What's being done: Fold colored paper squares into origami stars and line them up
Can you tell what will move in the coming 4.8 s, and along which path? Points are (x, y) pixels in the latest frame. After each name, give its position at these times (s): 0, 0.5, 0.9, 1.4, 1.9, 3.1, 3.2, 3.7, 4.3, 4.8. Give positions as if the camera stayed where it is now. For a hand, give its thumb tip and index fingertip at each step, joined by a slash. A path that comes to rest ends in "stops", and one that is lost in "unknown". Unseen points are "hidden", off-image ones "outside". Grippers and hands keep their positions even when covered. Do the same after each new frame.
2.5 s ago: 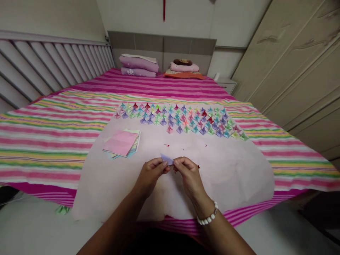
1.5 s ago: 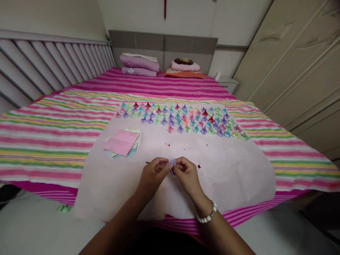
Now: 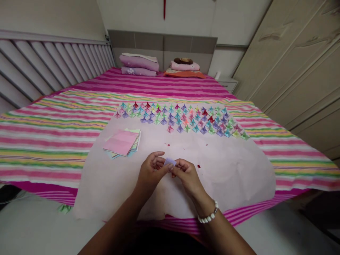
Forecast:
left hand: (172, 165)/(166, 157) (168, 162)/(163, 157) (168, 164)/(165, 162) (169, 166)/(167, 162) (168, 167)/(167, 165) (168, 164)/(165, 157) (169, 164)/(165, 156) (169, 164)/(169, 163) stops
right hand: (168, 167)/(171, 169) (167, 165)/(171, 172) (168, 166)/(171, 169) (169, 168)/(171, 162) (171, 166)/(172, 164) (171, 164)/(174, 152) (172, 163)/(175, 151) (174, 167)/(169, 155) (168, 168)/(169, 167) (170, 167)/(171, 162)

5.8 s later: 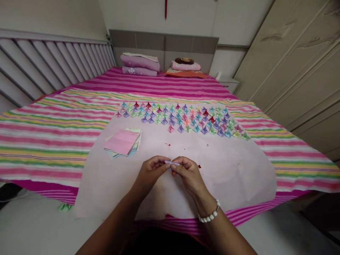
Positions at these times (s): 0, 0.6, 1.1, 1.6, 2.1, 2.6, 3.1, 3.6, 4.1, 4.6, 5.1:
purple origami star: (171, 164) (171, 160) (170, 151) (170, 142) (168, 141) (168, 142) stops
left hand: (171, 165)/(169, 161) (170, 157)/(170, 157) (167, 153)/(168, 151) (167, 142)/(170, 143) (166, 141)/(168, 142) (165, 141)/(167, 142) (164, 141)/(165, 141) (162, 143)/(167, 141) (162, 143)/(166, 142) (167, 143)/(169, 143) (166, 142)/(168, 143)
right hand: (171, 166)/(173, 166) (173, 158)/(172, 160) (174, 147)/(174, 149) (172, 138)/(172, 143) (170, 141)/(167, 140) (171, 141)/(170, 142) (173, 141)/(171, 141) (175, 143)/(170, 142) stops

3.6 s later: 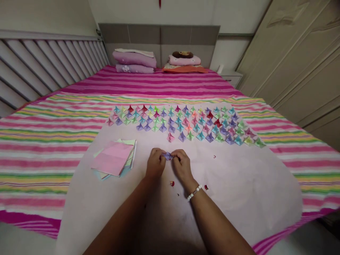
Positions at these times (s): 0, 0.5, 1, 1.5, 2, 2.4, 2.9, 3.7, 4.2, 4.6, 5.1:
purple origami star: (168, 156) (167, 156) (170, 157) (170, 157) (167, 157) (162, 153) (129, 129) stops
left hand: (161, 157)/(166, 154) (161, 156)/(165, 154) (167, 156)/(170, 156) (165, 154)/(167, 156) (159, 159)/(164, 157) (155, 156)/(159, 157) (127, 133)/(129, 132) (130, 130)/(129, 128) (120, 142)/(120, 141) (122, 159)/(118, 153) (126, 163)/(117, 152)
right hand: (176, 157)/(170, 156) (176, 158)/(169, 156) (175, 158)/(168, 157) (175, 158)/(169, 156) (175, 157)/(170, 156) (175, 157)/(170, 149) (176, 156)/(171, 152) stops

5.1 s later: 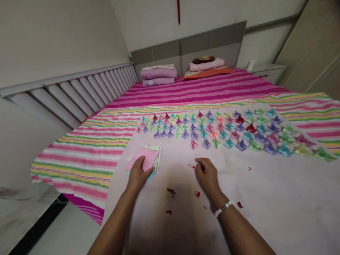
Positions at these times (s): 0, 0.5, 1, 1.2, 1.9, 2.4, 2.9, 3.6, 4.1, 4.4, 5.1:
pink paper square: (143, 159) (143, 159) (143, 159) (143, 159) (143, 159) (144, 162) (144, 160) (144, 151) (160, 178) (179, 211) (191, 210)
left hand: (153, 166)/(145, 156) (152, 174)/(145, 155) (148, 178)/(145, 158) (147, 179)/(147, 160) (144, 178)/(148, 166) (143, 177)/(147, 167) (142, 171)/(144, 170) (128, 159)/(129, 148) unknown
right hand: (199, 164)/(194, 160) (199, 164)/(194, 160) (199, 164)/(195, 161) (198, 165)/(195, 161) (199, 165)/(195, 161) (199, 165)/(195, 161) (199, 165)/(195, 161) (197, 163)/(195, 160) (194, 172)/(197, 159) (196, 195)/(196, 191) (205, 209)/(207, 208)

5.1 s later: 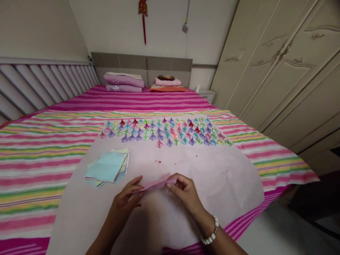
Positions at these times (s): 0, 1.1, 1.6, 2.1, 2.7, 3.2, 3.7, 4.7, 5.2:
pink paper square: (157, 184) (155, 184) (156, 191) (156, 199) stops
left hand: (144, 194)/(143, 188) (145, 192)/(132, 174) (149, 193)/(140, 175) (149, 188)/(124, 167) (132, 186)/(128, 179) (131, 186)/(128, 182) (132, 186)/(129, 182) stops
right hand: (167, 184)/(169, 184) (168, 186)/(171, 181) (170, 191)/(170, 177) (181, 182)/(190, 160) (192, 166)/(195, 155) (217, 149)/(218, 145) (204, 150)/(204, 146) (182, 151)/(181, 147) (172, 153)/(171, 149)

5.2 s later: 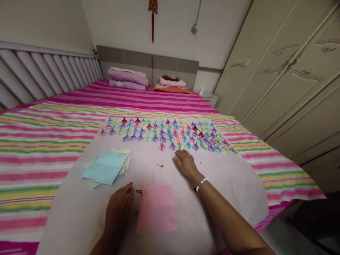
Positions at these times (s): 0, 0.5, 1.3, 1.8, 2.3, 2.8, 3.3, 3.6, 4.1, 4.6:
pink paper square: (157, 208) (157, 208) (157, 208) (157, 208) (157, 208) (157, 208) (157, 208) (159, 207) (158, 207) (151, 202)
left hand: (131, 191)/(131, 185) (131, 193)/(133, 186) (131, 195)/(133, 187) (130, 196)/(133, 188) (128, 196)/(133, 189) (130, 195)/(134, 187) (133, 193)/(134, 185) (142, 204)/(141, 190) (146, 206)/(141, 189) (138, 197)/(133, 184)
right hand: (175, 157)/(174, 153) (156, 160)/(156, 155) (134, 151)/(135, 146) (122, 150)/(124, 146) (110, 148)/(113, 145) (137, 161)/(135, 153) (178, 200)/(179, 204) (173, 207)/(176, 208) (172, 211)/(174, 199) (181, 199)/(181, 190)

